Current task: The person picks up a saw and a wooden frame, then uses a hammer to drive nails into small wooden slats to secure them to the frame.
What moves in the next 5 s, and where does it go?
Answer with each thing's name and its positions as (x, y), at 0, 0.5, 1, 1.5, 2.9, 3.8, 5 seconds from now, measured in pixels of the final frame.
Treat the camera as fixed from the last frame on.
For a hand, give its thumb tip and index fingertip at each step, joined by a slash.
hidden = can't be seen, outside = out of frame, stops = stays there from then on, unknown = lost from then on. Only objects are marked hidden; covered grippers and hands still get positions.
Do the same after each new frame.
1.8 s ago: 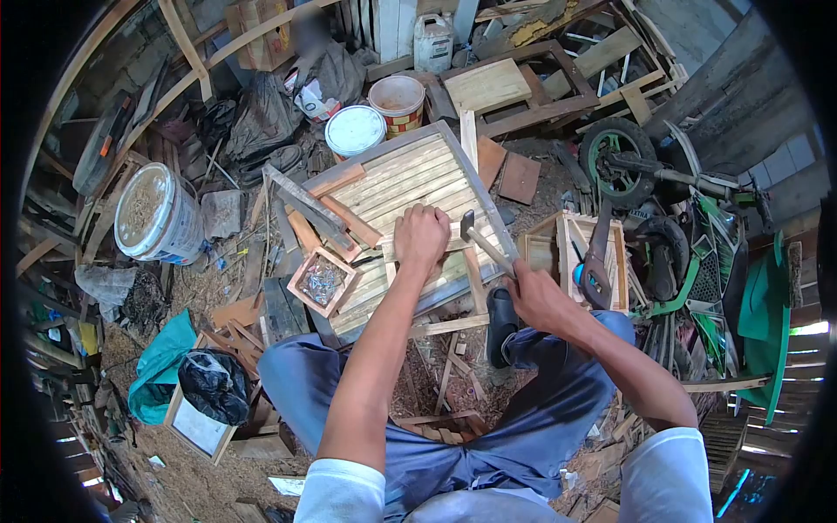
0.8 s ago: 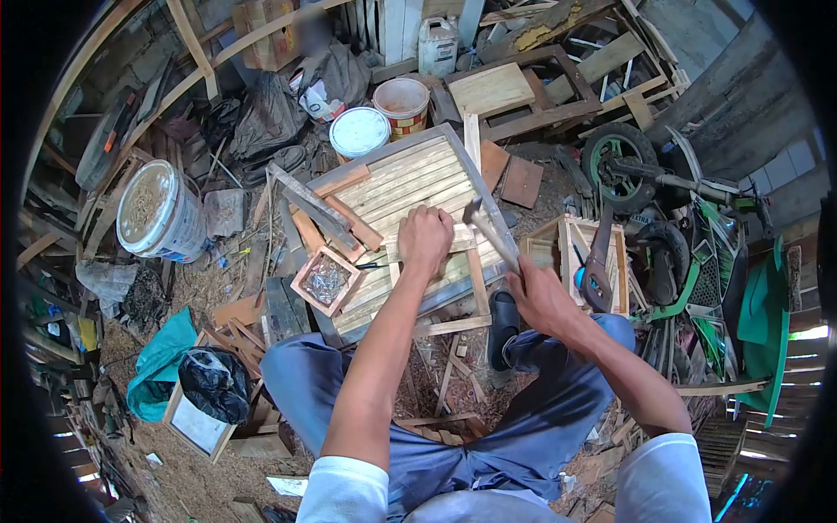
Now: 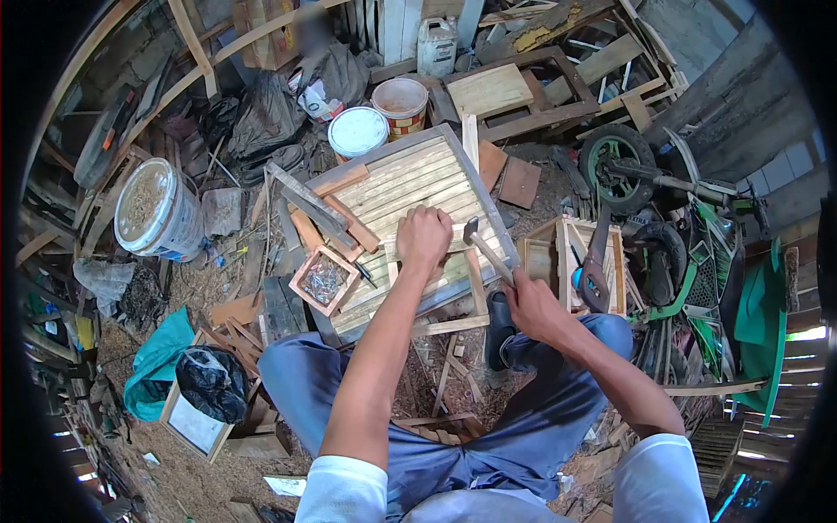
hammer with wooden handle: (492, 256) (500, 232) (491, 251) (496, 239) (496, 248) stops

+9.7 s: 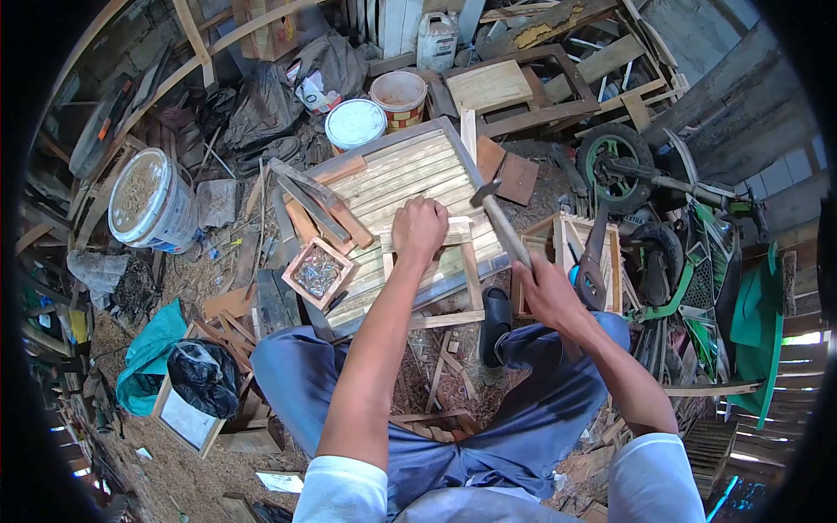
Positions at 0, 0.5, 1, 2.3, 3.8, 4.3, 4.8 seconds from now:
hammer with wooden handle: (505, 230) (498, 247) (506, 232) (504, 234) (489, 254) (490, 258) (499, 253)
right hand: (517, 267)/(525, 269) (516, 275)/(524, 277) (513, 275)/(519, 275) (513, 279)/(521, 274) (502, 292)/(511, 287) stops

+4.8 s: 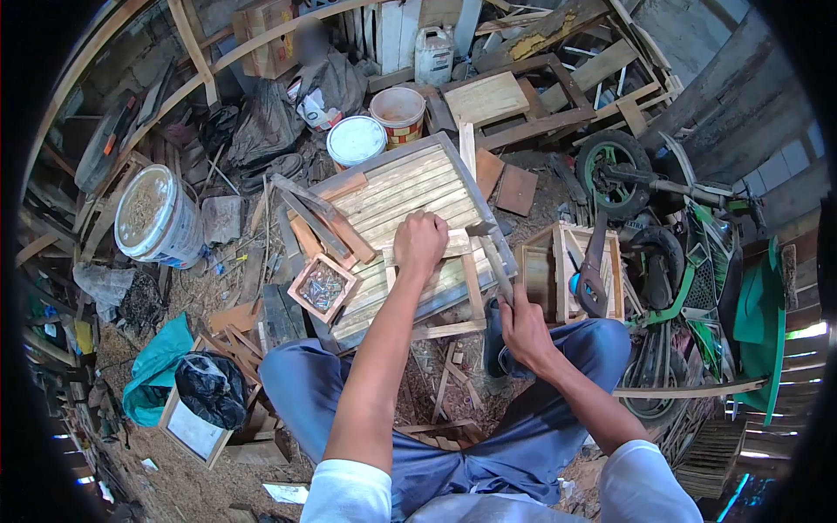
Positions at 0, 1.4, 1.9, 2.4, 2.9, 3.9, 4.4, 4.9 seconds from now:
hammer with wooden handle: (497, 264) (491, 234) (492, 233) (490, 229) (478, 218) (377, 263) (388, 265) (389, 262)
left hand: (438, 220)/(433, 225) (384, 238)/(379, 237) (383, 276)/(383, 260) (396, 274)/(392, 262) (365, 269)/(359, 255) (306, 288)/(316, 286) (308, 288)/(312, 283) (309, 286)/(315, 278)
right hand: (501, 301)/(511, 296) (465, 293)/(486, 258) (463, 290)/(488, 259) (480, 278)/(492, 248) (483, 256)/(495, 253) (380, 285)/(382, 275) (391, 290)/(394, 273) (392, 289)/(395, 275)

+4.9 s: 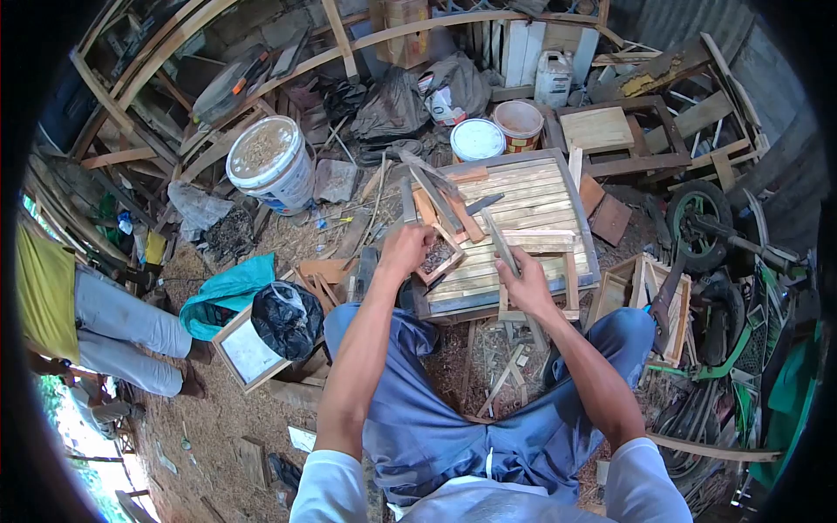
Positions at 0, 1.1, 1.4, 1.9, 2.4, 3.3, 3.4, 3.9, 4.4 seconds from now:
hammer with wooden handle: (500, 241) (498, 243) (503, 240) (555, 229) (551, 230) (543, 253) (548, 253) (604, 273) (605, 287)
small metal nail: hidden hidden (469, 243) (522, 255) (521, 255) (493, 237) (495, 236) (572, 263) (575, 260)
left hand: (422, 247)/(429, 241) (422, 244)/(430, 240) (469, 244)/(471, 238) (522, 256)/(521, 253) (523, 258)/(521, 256) (505, 237)/(503, 235) (505, 236)/(503, 231) (576, 266)/(574, 263) (575, 265)/(574, 260)
right hand: (498, 263)/(501, 254) (496, 264)/(499, 255) (501, 262)/(506, 253) (531, 257)/(544, 252) (528, 260)/(539, 254) (541, 273)/(546, 266) (546, 273)/(551, 264) (596, 293)/(603, 283) (597, 310)/(602, 303)

